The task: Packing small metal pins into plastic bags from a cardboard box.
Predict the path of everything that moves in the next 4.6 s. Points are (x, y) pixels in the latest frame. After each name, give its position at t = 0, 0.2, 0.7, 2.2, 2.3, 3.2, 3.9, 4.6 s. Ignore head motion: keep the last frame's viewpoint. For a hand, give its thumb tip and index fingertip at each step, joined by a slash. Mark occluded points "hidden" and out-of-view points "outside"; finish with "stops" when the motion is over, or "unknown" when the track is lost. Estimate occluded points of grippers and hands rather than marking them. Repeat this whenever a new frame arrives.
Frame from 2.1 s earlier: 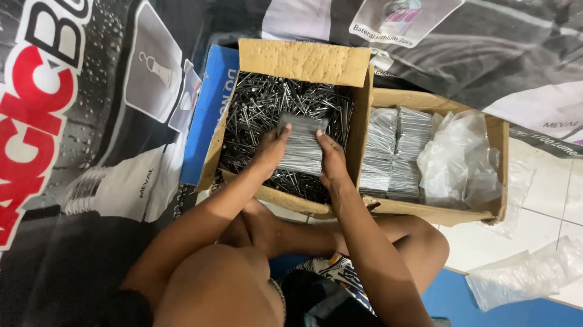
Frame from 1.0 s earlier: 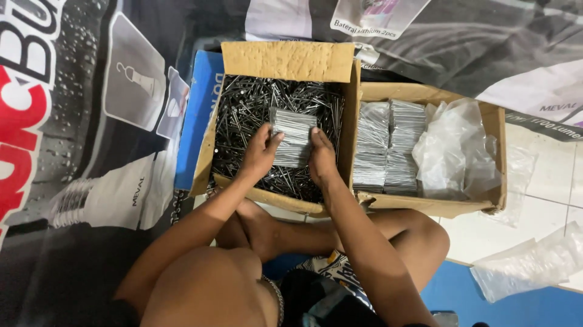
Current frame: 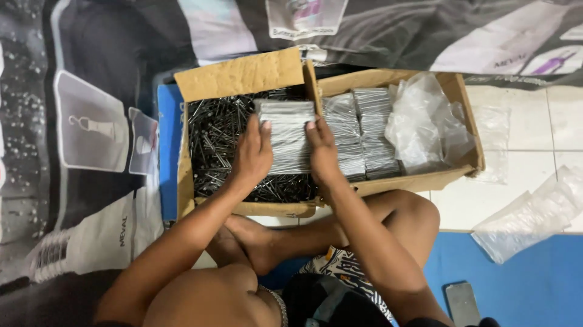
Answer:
clear bag filled with metal pins: (287, 136) (333, 137) (376, 160) (385, 158) (384, 157) (387, 153) (390, 158) (390, 158)
left hand: (270, 123)/(272, 120) (321, 120)/(316, 122) (379, 142)/(366, 148) (386, 154)/(385, 148) (389, 165)/(393, 148) (393, 183)/(387, 169) (409, 143)/(403, 129) (419, 174)/(423, 160)
right hand: (309, 128)/(305, 120) (341, 108)/(338, 104) (393, 140)/(386, 146) (401, 149)/(399, 137) (407, 146)/(404, 137) (402, 171)/(395, 163) (421, 290)/(437, 279) (421, 297)/(435, 283)

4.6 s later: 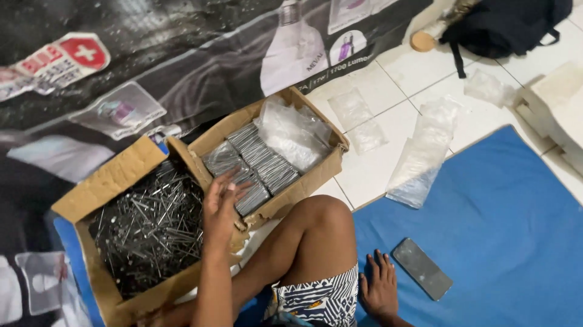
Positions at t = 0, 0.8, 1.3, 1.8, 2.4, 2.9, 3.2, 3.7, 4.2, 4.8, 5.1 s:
small clear plastic bag: hidden hidden hidden hidden hidden hidden hidden hidden (196, 154) (151, 200) (143, 206)
left hand: (233, 186)/(236, 173) (77, 227)/(81, 201) (102, 234)/(107, 221) (71, 284)/(73, 266) (144, 246)/(142, 242) (145, 248)/(140, 237) (150, 239)/(147, 233) (142, 229)/(139, 226) (126, 230)/(126, 216) (141, 241)/(139, 238) (146, 242)/(145, 245)

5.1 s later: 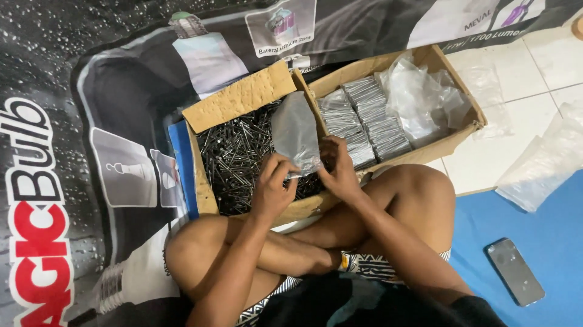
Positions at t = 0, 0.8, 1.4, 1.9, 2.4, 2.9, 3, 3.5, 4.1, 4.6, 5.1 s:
small clear plastic bag: (296, 134) (290, 129) (285, 128) (287, 126) (286, 135) (267, 164) (274, 164) (283, 159) (294, 180) (284, 167) (275, 156)
left hand: (292, 170)/(296, 173) (272, 165)/(265, 157) (282, 171)/(269, 167) (272, 165)/(266, 159) (272, 170)/(269, 159) (263, 164)/(268, 161) (265, 166)/(270, 162) (277, 178)/(279, 174) (278, 187)/(281, 189) (276, 176)/(273, 172) (266, 175)/(262, 172)
right hand: (314, 160)/(326, 137) (313, 161)/(319, 155) (303, 173)/(305, 155) (302, 166)/(301, 155) (302, 169)/(301, 159) (291, 173)/(291, 165) (295, 168)/(294, 162) (301, 174)/(296, 169) (322, 180)/(318, 185) (307, 169)/(306, 152) (283, 179)/(294, 162)

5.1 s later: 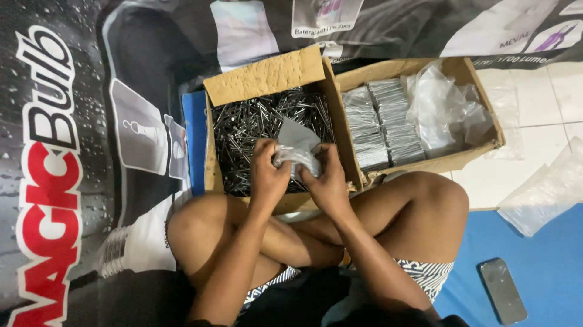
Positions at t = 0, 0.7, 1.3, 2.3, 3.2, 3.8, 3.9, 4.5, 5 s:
small clear plastic bag: (297, 146) (280, 135) (301, 133) (271, 132) (268, 130) (269, 129) (270, 129) (263, 129) (279, 128)
left hand: (285, 164)/(281, 160) (262, 166)/(263, 172) (281, 173)/(273, 168) (262, 162)/(260, 150) (257, 156)/(256, 147) (262, 155)/(260, 148) (261, 155)/(259, 148) (254, 155)/(249, 144) (279, 160)/(267, 143)
right hand: (300, 171)/(315, 155) (309, 167)/(314, 164) (331, 177)/(355, 154) (311, 167)/(311, 158) (301, 175)/(300, 178) (304, 177)/(306, 180) (302, 174)/(303, 177) (318, 143)/(315, 141) (332, 147)/(328, 143)

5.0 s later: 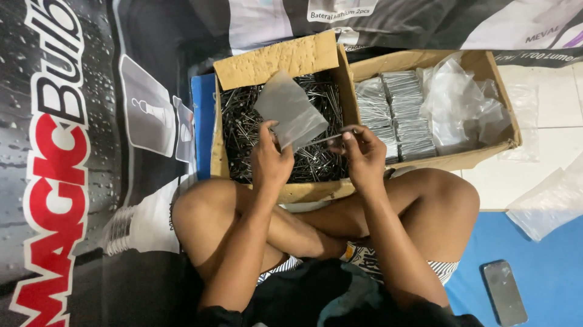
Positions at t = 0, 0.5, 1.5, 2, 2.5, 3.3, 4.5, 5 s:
small clear plastic bag: (290, 112) (300, 127) (294, 133) (293, 134) (294, 133) (299, 133) (284, 86) (298, 105)
single metal pin: (322, 139) (324, 132) (351, 130) (326, 136) (310, 140) hidden hidden hidden
left hand: (288, 145)/(277, 126) (300, 151)/(298, 141) (290, 150)/(288, 137) (288, 147)/(286, 135) (286, 145)/(286, 134) (289, 143)/(290, 132) (281, 124)/(265, 121) (267, 127)/(272, 129)
right hand: (344, 134)/(339, 130) (327, 132)/(336, 118) (349, 132)/(353, 124) (334, 145)/(337, 140) (309, 145)/(314, 150) (322, 137)/(316, 126) (339, 84)/(337, 83) (351, 112)/(350, 109)

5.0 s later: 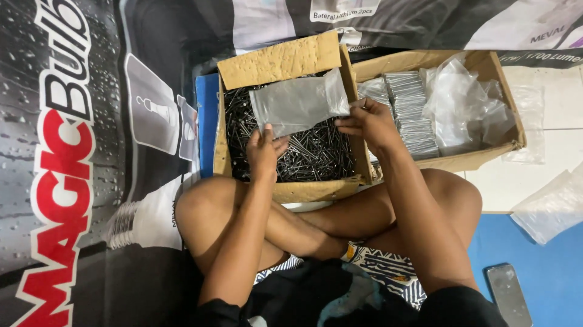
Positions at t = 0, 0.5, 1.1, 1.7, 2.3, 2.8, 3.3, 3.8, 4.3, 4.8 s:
small clear plastic bag: (299, 103) (309, 111) (308, 118) (305, 118) (311, 134) (309, 135) (296, 129) (301, 128) (305, 132) (321, 117)
single metal pin: hidden hidden (351, 97) hidden hidden hidden hidden hidden hidden (297, 158)
left hand: (268, 125)/(274, 127) (283, 137)/(279, 134) (281, 121)/(283, 112) (278, 122)/(279, 119) (297, 132)/(295, 128) (295, 130)/(296, 122) (283, 125)/(283, 120) (284, 124)/(283, 119) (275, 125)/(291, 116) (290, 135)/(296, 124)
right hand: (352, 110)/(351, 107) (345, 105)/(346, 104) (360, 96)/(363, 87) (357, 108)/(362, 99) (343, 138)/(345, 132) (331, 144)/(324, 132) (334, 134)/(324, 129) (336, 127)/(334, 123) (336, 133)/(336, 132) (355, 103)/(355, 102)

